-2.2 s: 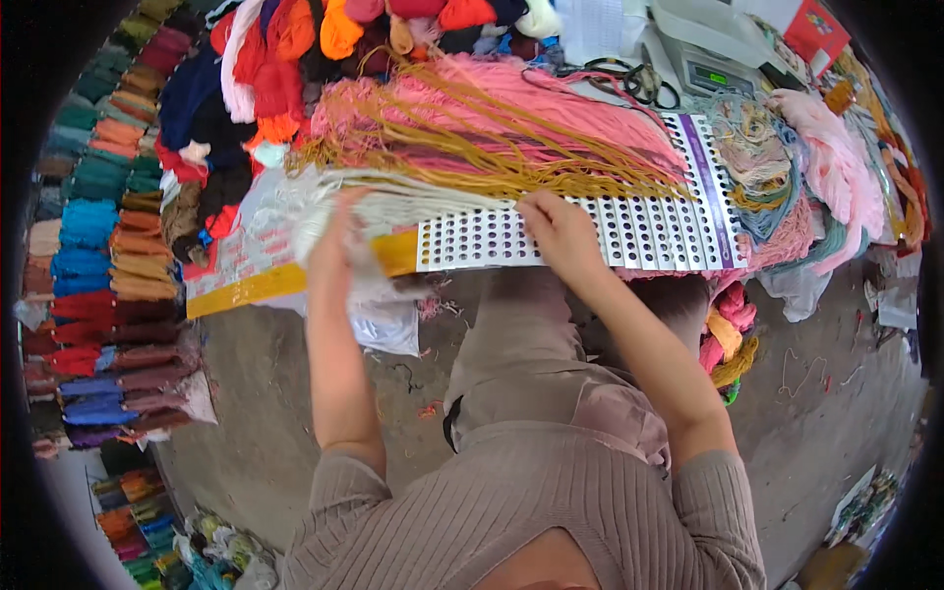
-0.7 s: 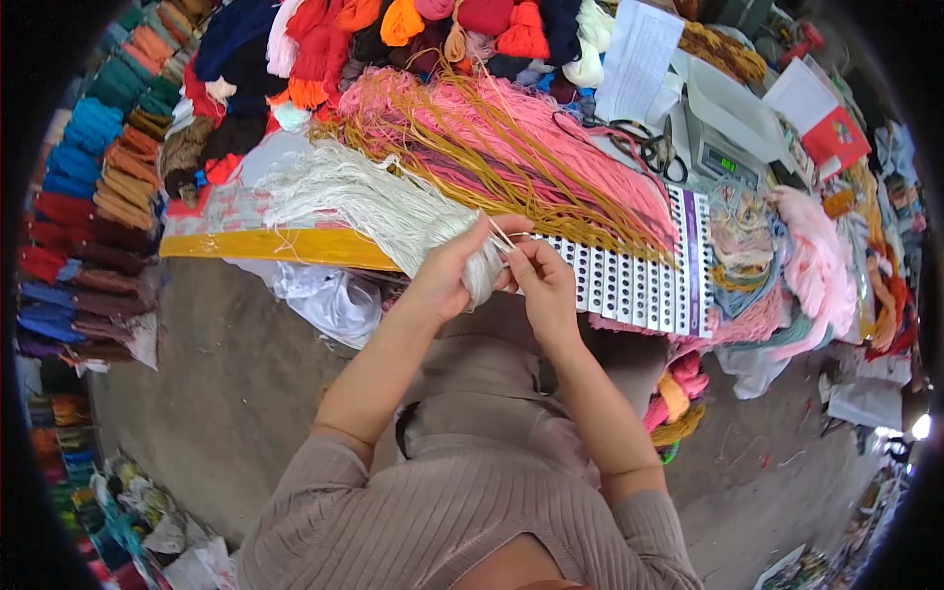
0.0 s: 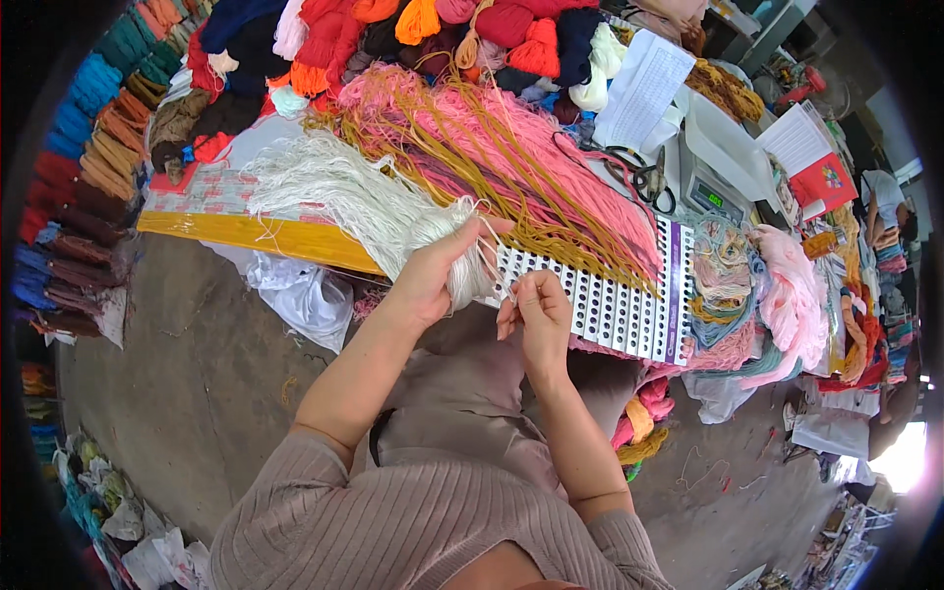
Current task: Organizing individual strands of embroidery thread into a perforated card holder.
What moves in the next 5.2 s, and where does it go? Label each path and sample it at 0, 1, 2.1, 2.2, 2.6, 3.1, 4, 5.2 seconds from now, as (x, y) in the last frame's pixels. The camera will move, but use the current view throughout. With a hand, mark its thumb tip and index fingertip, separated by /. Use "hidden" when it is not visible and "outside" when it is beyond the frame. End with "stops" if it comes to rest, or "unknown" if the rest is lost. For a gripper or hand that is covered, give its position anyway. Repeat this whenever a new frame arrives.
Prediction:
white thread bundle: (386, 214) (383, 213) (376, 206) (374, 205) (358, 203) (287, 84) (403, 207) (352, 189)
white thread strand: hidden hidden (485, 296) (484, 295) (585, 243) (691, 462) (517, 271) (430, 184)
left hand: (473, 221)/(504, 225) (455, 224)/(487, 232) (435, 205)/(475, 219) (436, 203)/(475, 217) (317, 113)/(304, 126) (267, 36)/(303, 25) (516, 254)/(513, 264) (341, 108)/(344, 117)
right hand: (529, 277)/(516, 291) (500, 292)/(494, 300) (524, 290)/(511, 301) (521, 290)/(508, 301) (742, 374)/(738, 357) (747, 413)/(750, 406) (529, 257)/(530, 260) (527, 261)/(524, 269)

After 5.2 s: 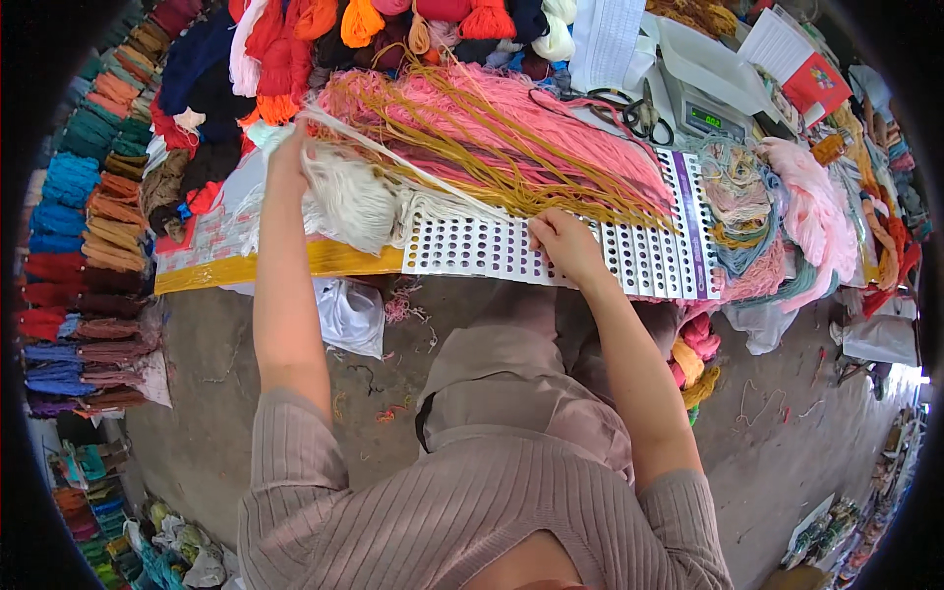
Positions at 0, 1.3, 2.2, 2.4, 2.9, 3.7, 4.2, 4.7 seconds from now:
white thread bundle: (348, 199) (390, 208) (383, 209) (381, 210) (371, 197) (381, 212) (386, 210) (393, 209)
white thread strand: hidden hidden (513, 201) (510, 197) (588, 203) (574, 283) (547, 243) (528, 219)
left hand: (315, 128)/(321, 135) (485, 172)/(518, 176) (476, 169)/(512, 177) (473, 172)/(507, 175) (305, 121)/(299, 142) (505, 213)/(522, 225) (540, 221)/(542, 227) (515, 207)/(513, 227)
right hand: (535, 226)/(535, 235) (534, 222)/(526, 233) (545, 222)/(533, 234) (546, 220)/(530, 233) (784, 306)/(773, 278) (556, 229)/(557, 230) (554, 223)/(553, 228) (547, 227)/(554, 224)

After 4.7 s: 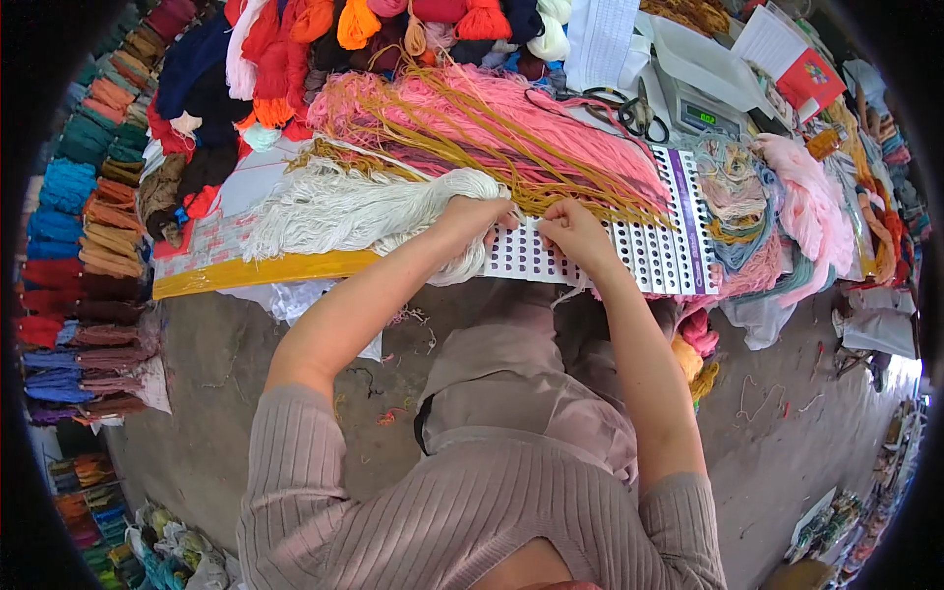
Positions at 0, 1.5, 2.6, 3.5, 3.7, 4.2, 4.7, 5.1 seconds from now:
white thread bundle: (386, 211) (372, 191) (394, 213) (390, 212) (388, 212) (385, 208) (305, 190) (381, 205)
white thread strand: (522, 218) (462, 179) hidden hidden hidden hidden hidden hidden
white thread strand: hidden hidden (531, 192) (525, 197) (522, 195) (519, 199) (722, 347) (620, 320)
left hand: (508, 206)/(507, 226) (333, 119)/(344, 124) (507, 167)/(538, 175) (489, 167)/(513, 171) (489, 166)/(512, 172) (480, 166)/(498, 174) (218, 133)/(230, 125) (496, 196)/(515, 203)
right hand: (542, 226)/(548, 222) (541, 224)/(544, 236) (549, 214)/(537, 224) (545, 218)/(538, 226) (549, 223)/(541, 235) (537, 237)/(535, 245) (839, 419)/(841, 412) (582, 230)/(580, 228)

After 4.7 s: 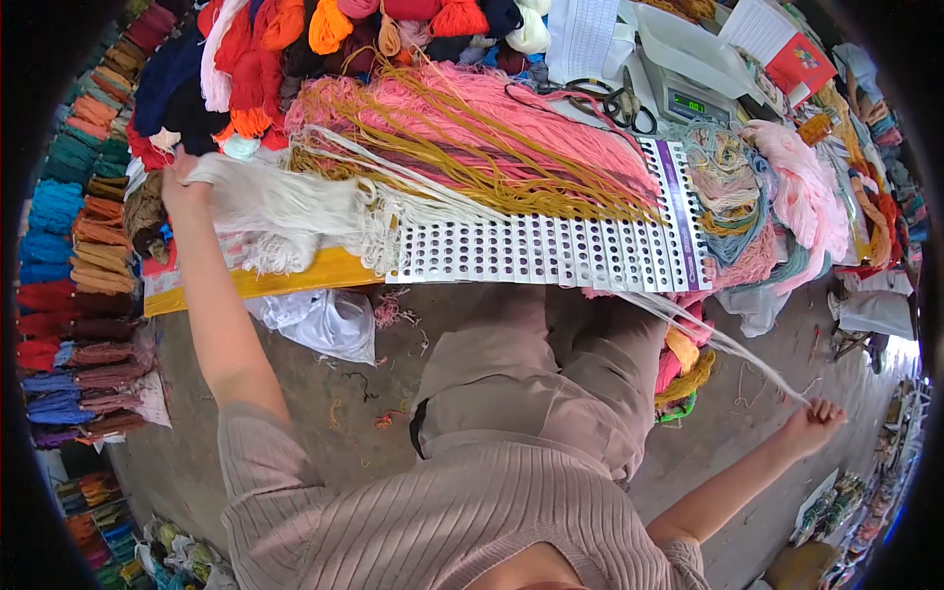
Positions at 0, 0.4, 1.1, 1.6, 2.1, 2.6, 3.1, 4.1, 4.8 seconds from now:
white thread bundle: (277, 202) (350, 217) (371, 210) (391, 208) (386, 231) (346, 187) (186, 195) (371, 234) (357, 225)
white thread strand: (715, 336) (609, 319) (528, 222) (479, 178) (471, 197) (432, 167) (436, 193) hidden hidden
white thread strand: hidden hidden hidden hidden hidden hidden hidden (517, 240) (537, 237)
left hand: (185, 153)/(196, 143) (470, 198)/(491, 203) (515, 213)/(510, 231) (443, 153)/(454, 158) (387, 154)/(402, 158) (292, 107)/(307, 106) unknown
right hand: (837, 406)/(839, 399) (563, 227)/(562, 225) (536, 221)/(540, 222) (538, 225)/(542, 230) (536, 227)/(539, 236) (534, 227)/(538, 236) (541, 228)/(543, 236) (547, 242)/(536, 259) (630, 269)/(628, 263)

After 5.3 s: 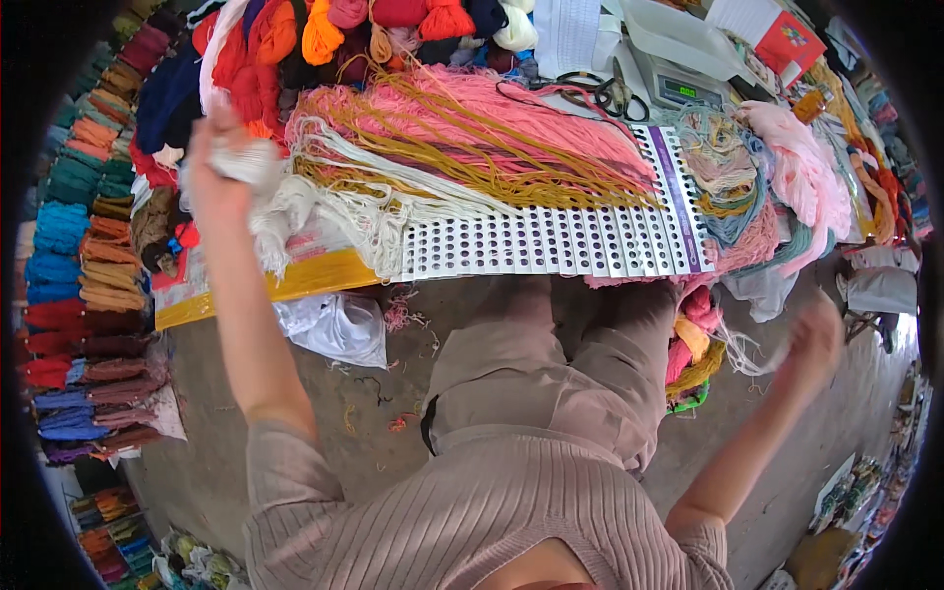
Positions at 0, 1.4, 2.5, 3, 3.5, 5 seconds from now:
white thread bundle: (258, 180) (428, 212) (408, 211) (404, 221) (398, 223) (382, 225)
white thread strand: (740, 351) (506, 187) hidden hidden hidden hidden
left hand: (202, 127)/(220, 110) (479, 164)/(484, 174) (457, 172)/(479, 177) (487, 175)/(526, 183) (499, 190)/(537, 200) (478, 193)/(510, 201)
right hand: (817, 315)/(816, 301) (549, 221)/(554, 225) (518, 232)/(520, 227) (544, 226)/(533, 238) (536, 224)/(528, 230) (543, 233)/(530, 243)

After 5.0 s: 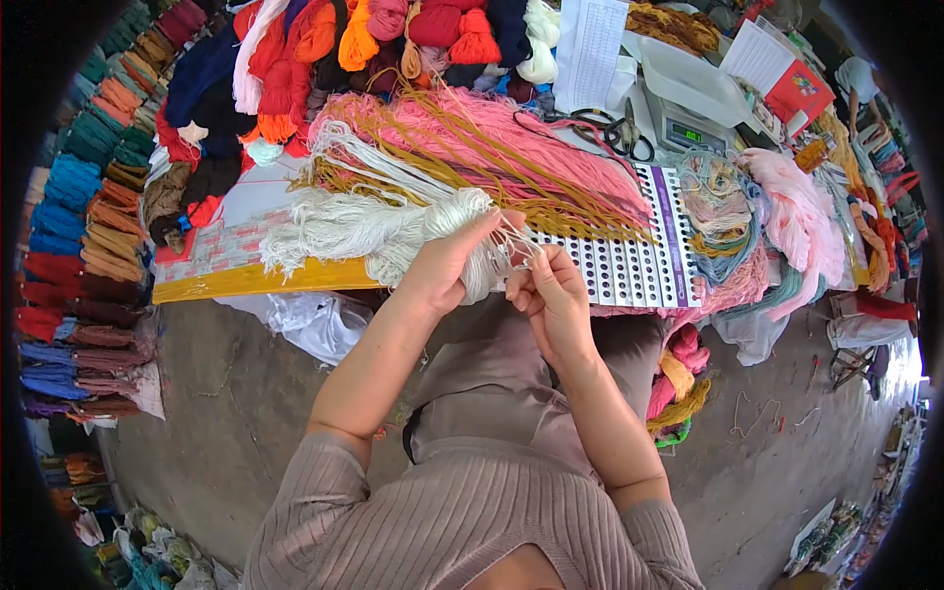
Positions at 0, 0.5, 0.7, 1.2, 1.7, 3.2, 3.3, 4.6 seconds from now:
white thread bundle: (398, 229) (394, 228) (396, 225) (326, 205) (393, 236) (444, 231) (427, 220) (403, 227)
white thread strand: (518, 239) (511, 240) (512, 241) (704, 341) (597, 292) (520, 220) (505, 204) hidden
left hand: (488, 211)/(516, 222) (479, 205)/(508, 208) (483, 201)/(514, 206) (213, 152)/(220, 153) (527, 227)/(542, 237) (467, 180)/(473, 182) (431, 154)/(442, 157) (503, 182)/(533, 190)
right hand: (543, 254)/(530, 263) (545, 255)/(535, 267) (535, 264)/(527, 275) (814, 397)/(814, 386) (586, 253)/(586, 253) (564, 248)/(566, 254) (563, 248)/(566, 253) (567, 246)/(557, 260)

